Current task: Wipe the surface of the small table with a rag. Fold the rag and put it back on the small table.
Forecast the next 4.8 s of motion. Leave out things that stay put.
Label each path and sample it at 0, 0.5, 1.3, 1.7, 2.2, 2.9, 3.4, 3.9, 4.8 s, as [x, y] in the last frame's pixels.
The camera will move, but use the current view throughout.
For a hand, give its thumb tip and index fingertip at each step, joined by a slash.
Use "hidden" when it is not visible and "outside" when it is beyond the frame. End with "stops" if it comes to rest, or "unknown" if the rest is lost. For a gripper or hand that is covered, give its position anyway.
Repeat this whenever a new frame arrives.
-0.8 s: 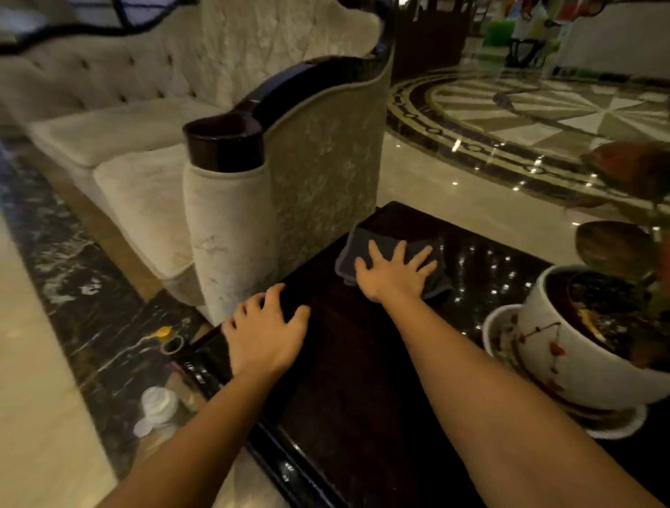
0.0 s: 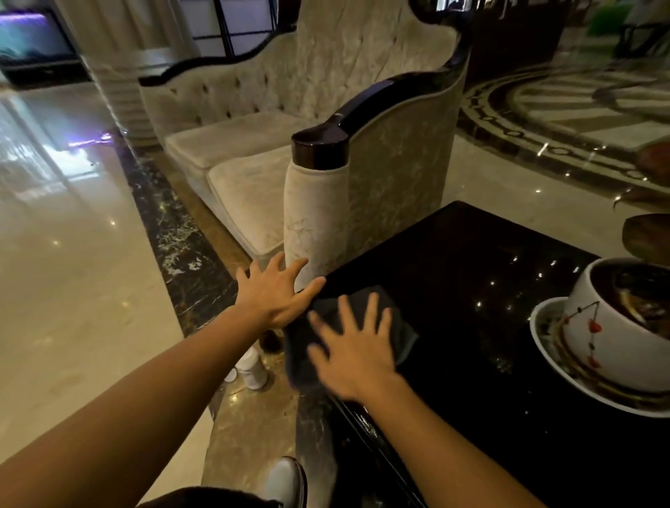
dark gray rag: [345, 337] [408, 367] [559, 489] outside outside [611, 506] [419, 346] [375, 316] hidden
red-leaved plant in white pot with saucer: [623, 319] [623, 319] [623, 319] [637, 318] [633, 318] [551, 274] stops
left hand: [322, 278]/[307, 256] [350, 311]/[327, 279] [464, 327]/[449, 303] [539, 340]/[524, 339] [541, 330]/[528, 322] [454, 286]/[444, 285] [373, 302]/[372, 279] [331, 298]/[334, 303] unknown
right hand: [311, 343]/[314, 308] [371, 371]/[371, 331] [513, 486]/[509, 423] outside/[594, 444] outside/[572, 475] [542, 503]/[529, 453] [384, 348]/[383, 313] [348, 332]/[362, 302] unknown

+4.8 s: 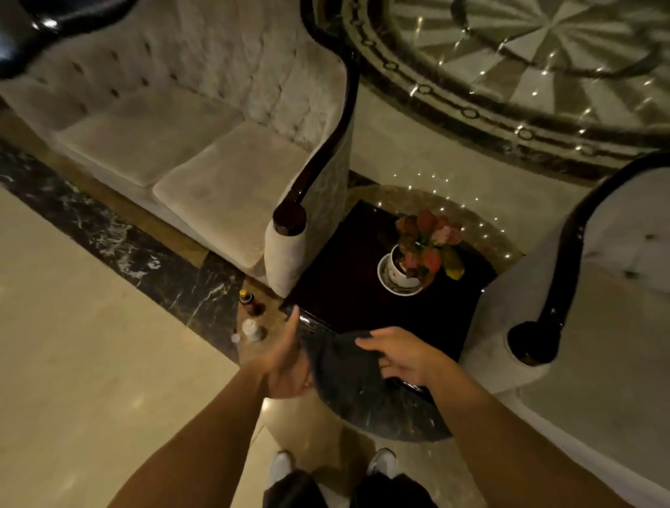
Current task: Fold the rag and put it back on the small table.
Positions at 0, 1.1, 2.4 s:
dark gray rag: [345, 367] [311, 341] [429, 364]
left hand: [301, 306]/[338, 337] [305, 291]/[312, 309] [417, 347]/[415, 341]
right hand: [354, 344]/[349, 347] [390, 315]/[369, 314] [446, 378]/[451, 364]

